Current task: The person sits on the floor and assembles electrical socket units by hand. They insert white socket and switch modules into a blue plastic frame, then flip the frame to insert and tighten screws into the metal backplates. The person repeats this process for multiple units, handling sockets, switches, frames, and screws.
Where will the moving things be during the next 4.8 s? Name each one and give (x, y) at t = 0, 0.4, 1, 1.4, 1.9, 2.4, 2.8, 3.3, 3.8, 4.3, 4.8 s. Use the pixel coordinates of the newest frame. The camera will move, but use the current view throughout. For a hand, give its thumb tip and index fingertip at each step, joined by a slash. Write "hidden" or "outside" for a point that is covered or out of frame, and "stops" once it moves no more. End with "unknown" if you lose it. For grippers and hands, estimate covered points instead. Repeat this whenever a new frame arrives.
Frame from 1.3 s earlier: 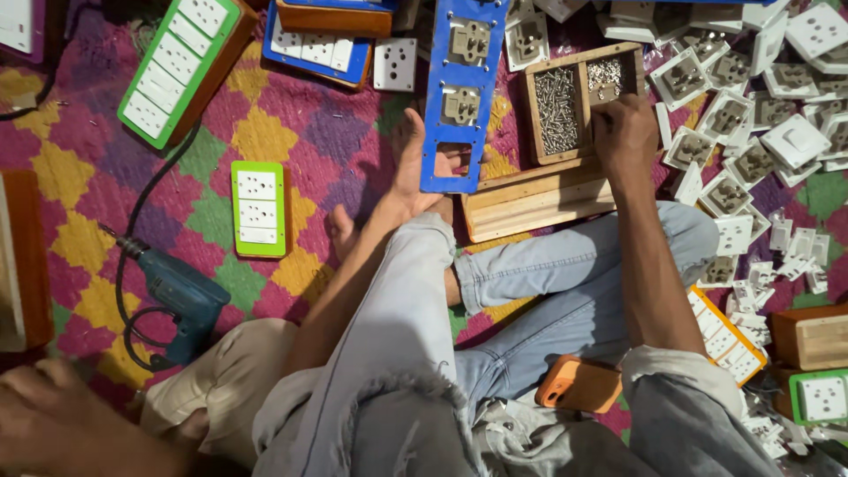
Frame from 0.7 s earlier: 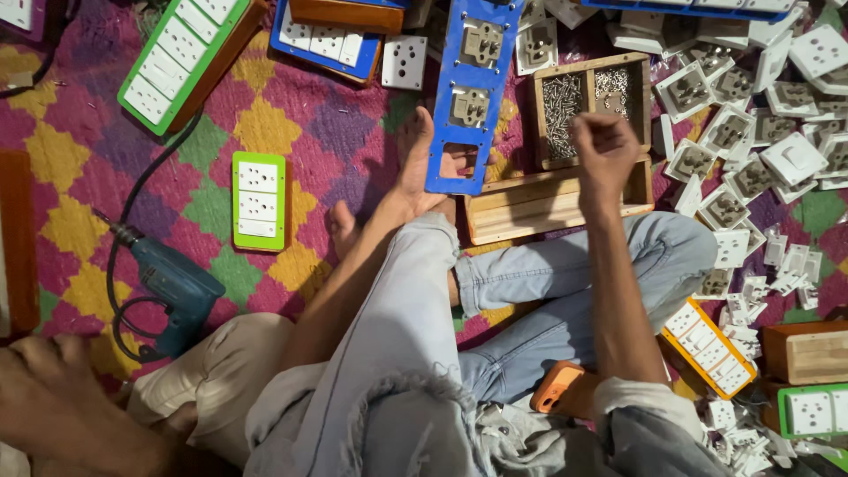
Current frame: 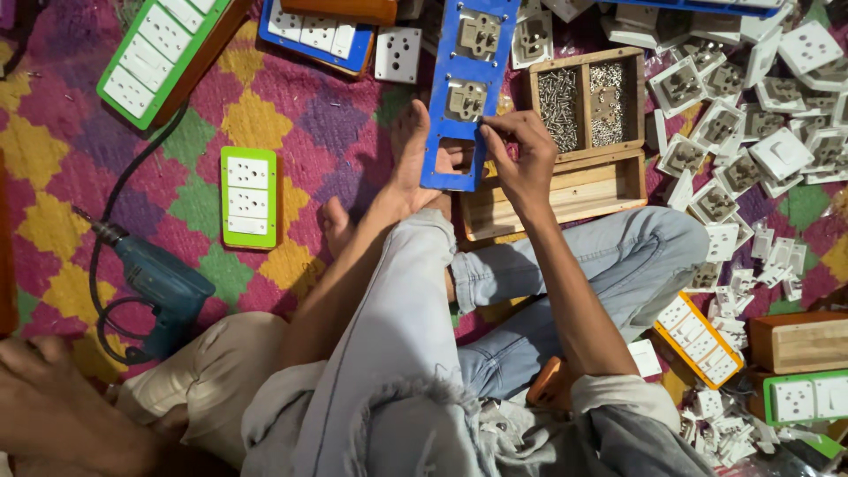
left hand: (412, 104)/(475, 115) (412, 102)/(477, 113) (410, 103)/(476, 118) (402, 104)/(471, 115) (400, 103)/(468, 114) (402, 106)/(463, 114) (407, 104)/(468, 115) (405, 106)/(465, 114) (421, 104)/(467, 96) (436, 96)/(496, 105) (427, 80)/(497, 85)
right hand: (485, 128)/(487, 117) (485, 129)/(486, 118) (479, 128)/(485, 125) (467, 149)/(473, 137) (468, 148)/(478, 119) (466, 141)/(473, 131) (467, 138)/(472, 130) (469, 146)/(476, 124) (466, 141)/(496, 102) (482, 152)/(491, 118) (482, 146)/(485, 123)

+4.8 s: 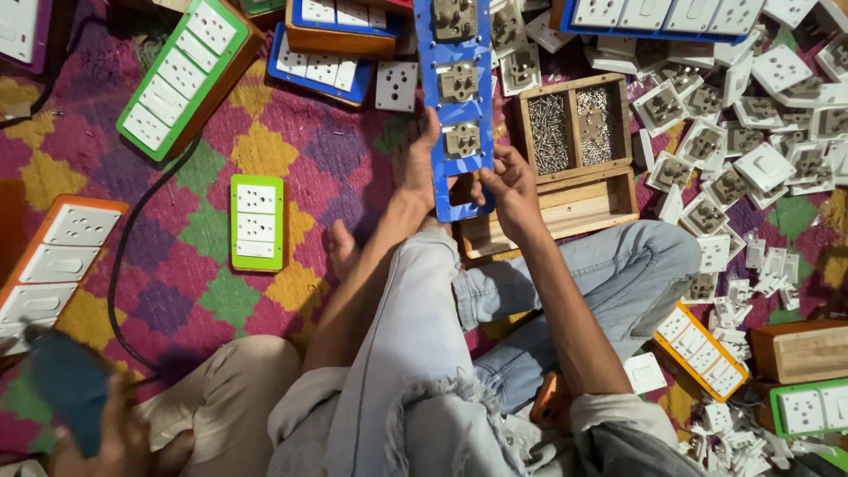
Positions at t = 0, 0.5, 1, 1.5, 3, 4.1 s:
blue plastic frame with socket modules: (458, 91) (456, 89) (448, 90) (443, 93) (455, 113) (433, 104)
left hand: (424, 108)/(489, 111) (414, 110)/(485, 113) (442, 115)/(467, 115) (459, 113)/(458, 93) (464, 138)/(467, 117) (430, 119)/(432, 96)
right hand: (478, 167)/(480, 146) (477, 167)/(479, 142) (477, 168)/(481, 141) (480, 173)/(485, 148) (472, 177)/(504, 139) (451, 212)/(493, 138)

